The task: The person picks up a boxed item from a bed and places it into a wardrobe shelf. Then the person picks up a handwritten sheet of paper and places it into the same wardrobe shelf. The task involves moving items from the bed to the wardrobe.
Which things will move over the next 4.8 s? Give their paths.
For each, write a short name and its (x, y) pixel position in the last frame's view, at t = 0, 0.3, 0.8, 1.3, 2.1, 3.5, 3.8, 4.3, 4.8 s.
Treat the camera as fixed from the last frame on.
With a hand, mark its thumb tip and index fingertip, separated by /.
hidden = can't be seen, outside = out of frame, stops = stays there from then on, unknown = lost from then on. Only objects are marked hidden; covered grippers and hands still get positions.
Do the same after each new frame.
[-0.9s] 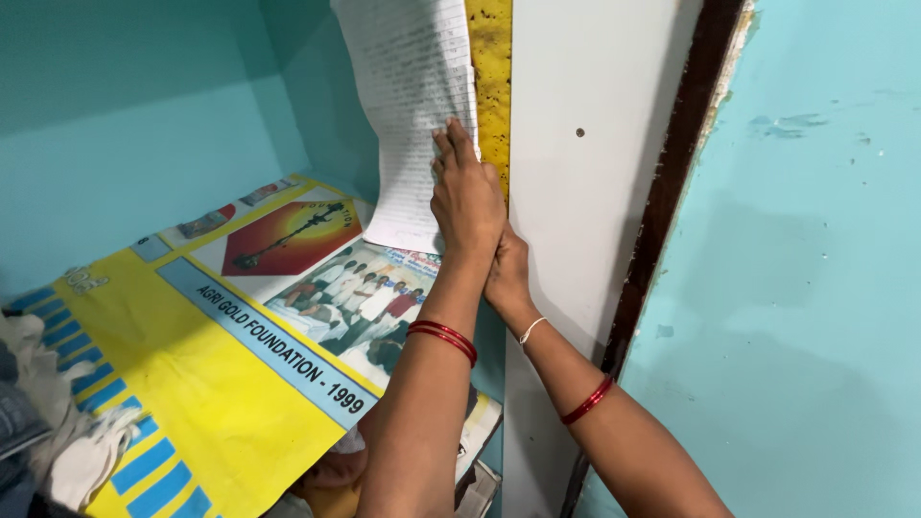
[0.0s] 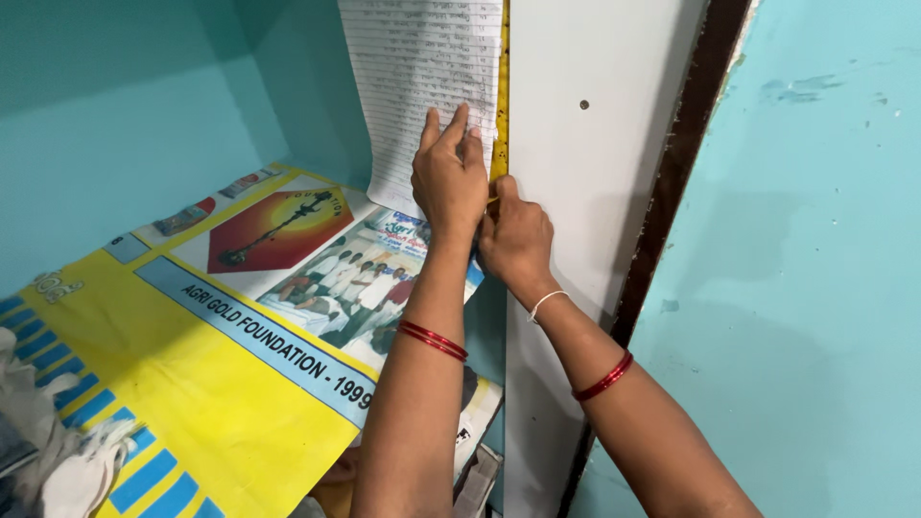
handwritten lined sheet of paper: (424, 89) (425, 92) (424, 87) (397, 113) (384, 119) (432, 99) (430, 93) (396, 105) (384, 108)
left hand: (474, 132)/(466, 108) (495, 152)/(437, 111) (453, 133)/(422, 112) (448, 137)/(400, 119) (427, 145)/(408, 131) (492, 131)/(438, 103) (492, 129)/(431, 99) (457, 134)/(427, 114) (440, 140)/(421, 121)
right hand: (489, 212)/(494, 191) (499, 222)/(501, 208) (485, 245)/(488, 231) (470, 243)/(466, 216) (467, 176)/(472, 180) (499, 214)/(506, 182) (501, 223)/(502, 182) (484, 204)/(506, 161) (475, 205)/(478, 171)

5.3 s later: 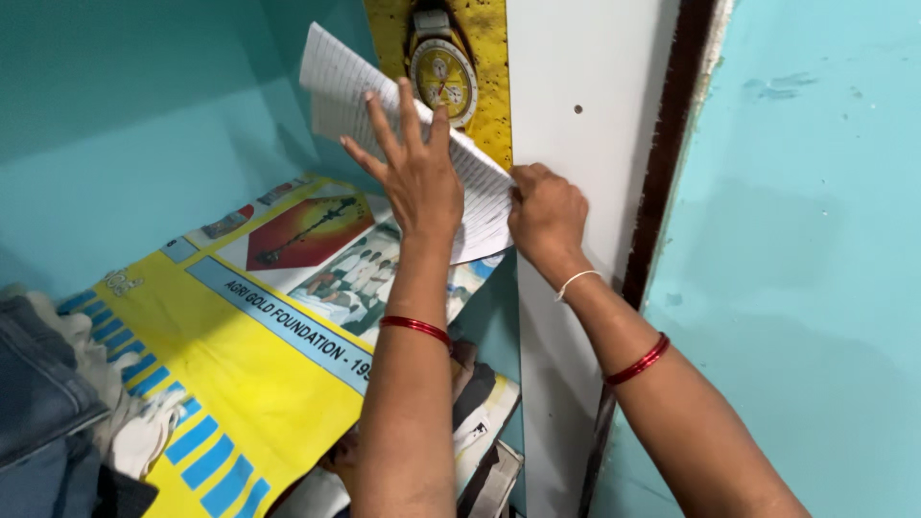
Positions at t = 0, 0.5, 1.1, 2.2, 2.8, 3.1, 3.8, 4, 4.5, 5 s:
handwritten lined sheet of paper: (391, 144) (452, 204) (422, 131) (411, 97) stops
left hand: (425, 155)/(436, 101) (451, 172)/(440, 171) (351, 148)/(341, 155) (454, 147)/(419, 122) (468, 138)/(430, 100) (465, 150)/(424, 112) (451, 150)/(412, 125) (438, 150)/(408, 130) (397, 177)/(402, 150) (369, 207)/(390, 163)
right hand: (517, 192)/(510, 179) (540, 184)/(531, 170) (464, 215)/(517, 155) (460, 207)/(461, 191) (471, 206)/(484, 155) (468, 210)/(475, 163) (468, 204)/(462, 157) (465, 200)/(474, 152) (504, 162)/(486, 150) (550, 175)/(491, 160)

